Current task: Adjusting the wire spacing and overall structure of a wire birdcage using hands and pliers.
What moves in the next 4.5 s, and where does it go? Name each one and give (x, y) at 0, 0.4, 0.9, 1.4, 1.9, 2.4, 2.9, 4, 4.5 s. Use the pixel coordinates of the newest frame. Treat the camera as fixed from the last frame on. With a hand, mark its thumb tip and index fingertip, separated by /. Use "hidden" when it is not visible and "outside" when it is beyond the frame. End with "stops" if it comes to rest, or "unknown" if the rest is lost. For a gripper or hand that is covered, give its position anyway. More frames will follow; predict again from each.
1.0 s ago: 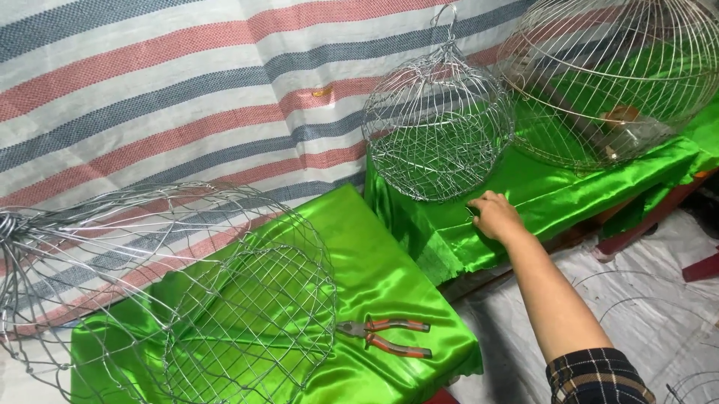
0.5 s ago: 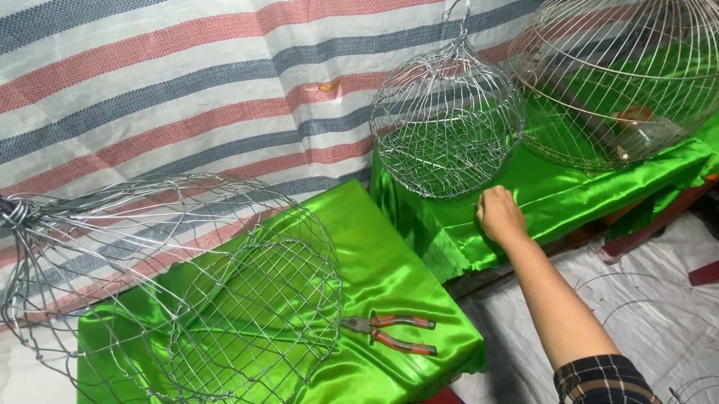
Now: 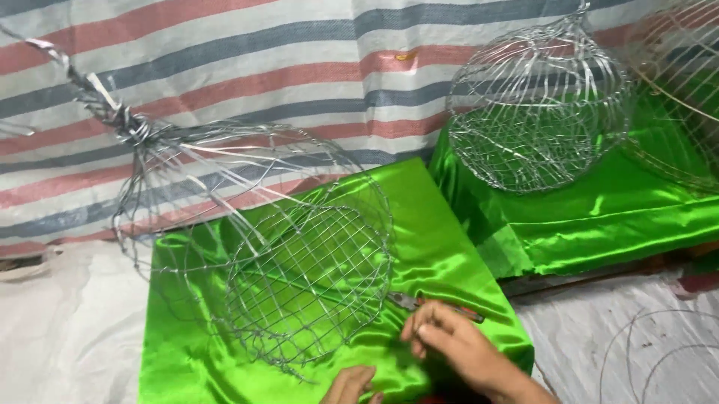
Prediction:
short piece of wire: (438, 308) (368, 369) (365, 377) (366, 391) (362, 394) (366, 397) (370, 400) (362, 381) (362, 378)
left hand: (382, 400)/(374, 365) (372, 377)/(368, 374) (368, 379)/(369, 383) (358, 387)/(362, 393) (354, 388)/(359, 396) (364, 391)/(364, 403) (373, 397)/outside (362, 379)/(362, 382) (364, 383)/(362, 381)
right hand: (419, 330)/(412, 334) (368, 370)/(369, 378) (366, 376)/(366, 381) (371, 360)/(359, 345) (363, 396)/(366, 397) outside/(380, 403) outside (362, 391)/(364, 393) (365, 382)/(369, 388)

